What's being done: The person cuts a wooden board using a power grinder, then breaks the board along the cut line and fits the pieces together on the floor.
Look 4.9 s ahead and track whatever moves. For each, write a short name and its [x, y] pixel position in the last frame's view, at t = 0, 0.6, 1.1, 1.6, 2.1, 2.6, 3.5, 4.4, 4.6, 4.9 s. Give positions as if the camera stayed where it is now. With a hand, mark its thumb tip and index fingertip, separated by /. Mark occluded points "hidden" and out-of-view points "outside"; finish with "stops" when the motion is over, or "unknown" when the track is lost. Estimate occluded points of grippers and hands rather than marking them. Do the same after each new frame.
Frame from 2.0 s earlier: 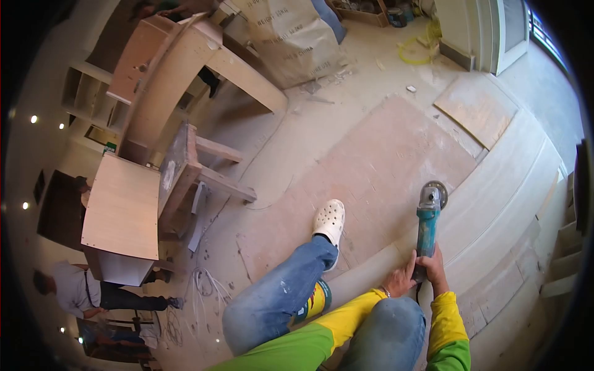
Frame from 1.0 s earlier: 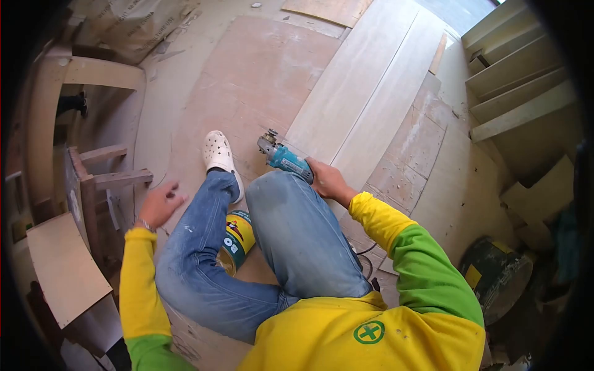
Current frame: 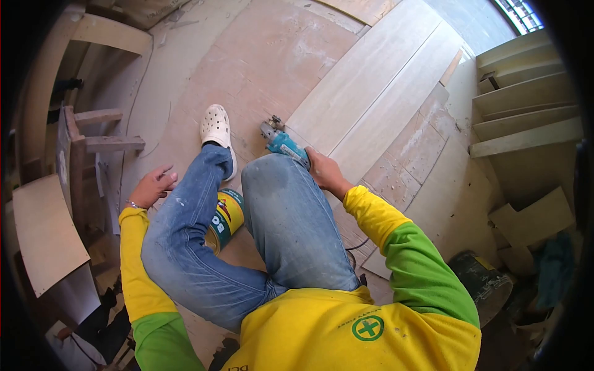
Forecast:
teal angle grinder: [285, 145] [283, 143] [287, 147] [283, 145] [298, 154] [297, 153] [317, 172] [330, 182] stops
right hand: [303, 163]/[306, 151] [300, 166]/[306, 153] [304, 172]/[310, 157] [304, 164]/[307, 153] [313, 182]/[319, 161] [310, 182]/[318, 162] [329, 198]/[333, 174] [342, 210]/[345, 188] stops

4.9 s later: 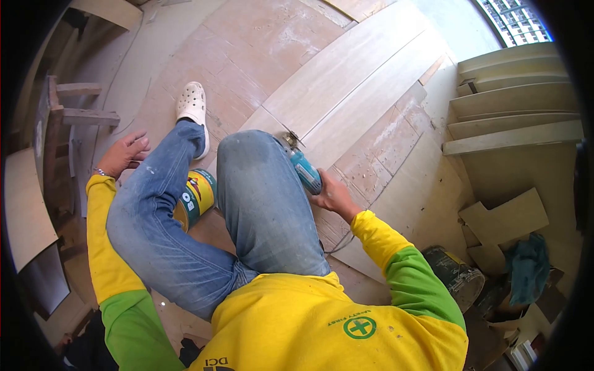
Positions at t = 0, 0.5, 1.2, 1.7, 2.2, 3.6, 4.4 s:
teal angle grinder: [303, 164] [273, 133] [265, 128] [277, 137] [269, 130] [289, 151] [294, 155]
right hand: [313, 193]/[317, 170] [287, 160]/[293, 145] [282, 153]/[288, 141] [290, 166]/[297, 148] [286, 155]/[291, 142] [299, 178]/[306, 158] [305, 182]/[310, 161]

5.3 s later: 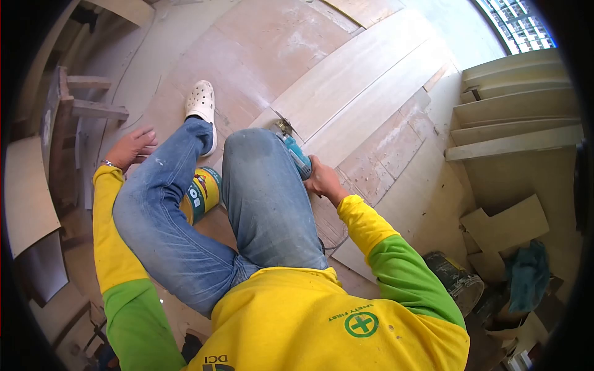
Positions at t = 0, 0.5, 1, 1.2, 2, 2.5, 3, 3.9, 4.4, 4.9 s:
teal angle grinder: [292, 148] [302, 159] [296, 152] [301, 158] [301, 159] [305, 165] [305, 164] [301, 160] [300, 139] [386, 165]
left hand: [153, 129]/[154, 127] [154, 129]/[154, 126] [153, 129]/[154, 127] [152, 129]/[153, 127] [152, 130]/[153, 127] [152, 129]/[153, 125] [152, 129]/[152, 126] [151, 127]/[153, 124] [158, 114]/[156, 105] [312, 145]/[319, 85]
right hand: [302, 177]/[310, 157] [310, 186]/[316, 166] [307, 181]/[313, 159] [310, 185]/[315, 164] [311, 185]/[317, 164] [315, 191]/[320, 170] [315, 191]/[321, 170] [309, 188]/[316, 167] [305, 174]/[319, 151] [369, 187]/[391, 180]

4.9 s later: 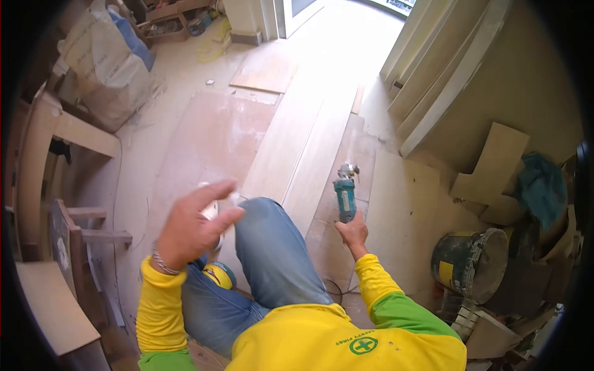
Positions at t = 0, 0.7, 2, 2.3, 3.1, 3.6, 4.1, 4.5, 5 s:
teal angle grinder: [345, 195] [344, 128] [348, 151] [327, 158] [381, 265] [419, 353] [368, 315] [360, 328] [362, 326]
left hand: [235, 212]/[228, 180] [291, 182]/[297, 165] [259, 136]/[267, 112] [273, 222]/[287, 164] [256, 255]/[287, 211] [259, 237]/[281, 194] [230, 219]/[241, 188] [232, 222]/[236, 195] [240, 217]/[233, 204]
right hand: [340, 219]/[357, 204] [326, 156]/[345, 148] [325, 168]/[348, 163] [297, 184]/[318, 177] [321, 294]/[377, 292] [382, 365]/outside [348, 327]/[365, 329] [336, 328]/[354, 336] [334, 322]/[351, 331]

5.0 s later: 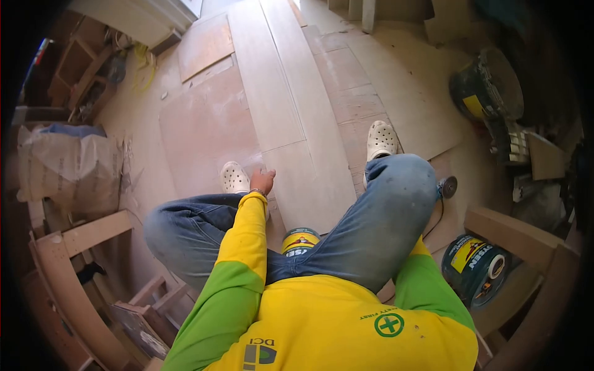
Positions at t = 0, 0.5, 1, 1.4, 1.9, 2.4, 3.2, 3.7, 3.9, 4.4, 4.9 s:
long pale notched board: [314, 113] [318, 119] [314, 117] [321, 114] [321, 112] [321, 111] [326, 91] [328, 81] [331, 81] [335, 90] [340, 91]
left hand: [274, 167]/[259, 164] [278, 168]/[266, 163] [277, 168]/[262, 163] [276, 166]/[267, 164] [278, 158]/[276, 162] [277, 158]/[276, 159] [280, 140]/[280, 142] [285, 123]/[285, 127] [300, 116]/[298, 118] [340, 106]/[332, 103] [308, 114]/[304, 111]
right hand: [417, 203]/[435, 202] [455, 168]/[475, 169] [379, 137]/[403, 91] [363, 140]/[380, 101] [367, 146]/[381, 111] [369, 163]/[381, 132] [362, 170]/[371, 141] [362, 179]/[371, 152] [342, 181]/[352, 150] [342, 178]/[362, 157] [346, 155]/[365, 138]

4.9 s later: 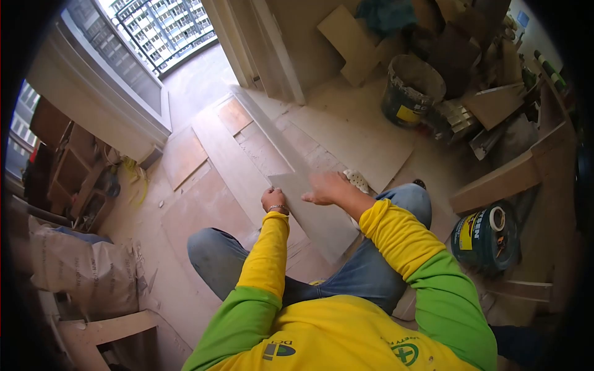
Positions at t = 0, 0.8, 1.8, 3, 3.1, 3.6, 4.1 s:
long pale notched board: [296, 160] [287, 164] [297, 160] [298, 163] [300, 166] [304, 173] [307, 175]
left hand: [278, 185]/[275, 185] [266, 211]/[264, 212] [285, 214]/[284, 211] [278, 211]/[283, 217] [281, 215]/[286, 221] [284, 223]/[288, 227] [286, 226]/[292, 231]
right hand: [305, 195]/[315, 181] [310, 164]/[324, 152] [320, 152]/[334, 141] [338, 190]/[352, 187] [339, 191]/[354, 190] [342, 198]/[361, 199] [344, 202]/[363, 203]

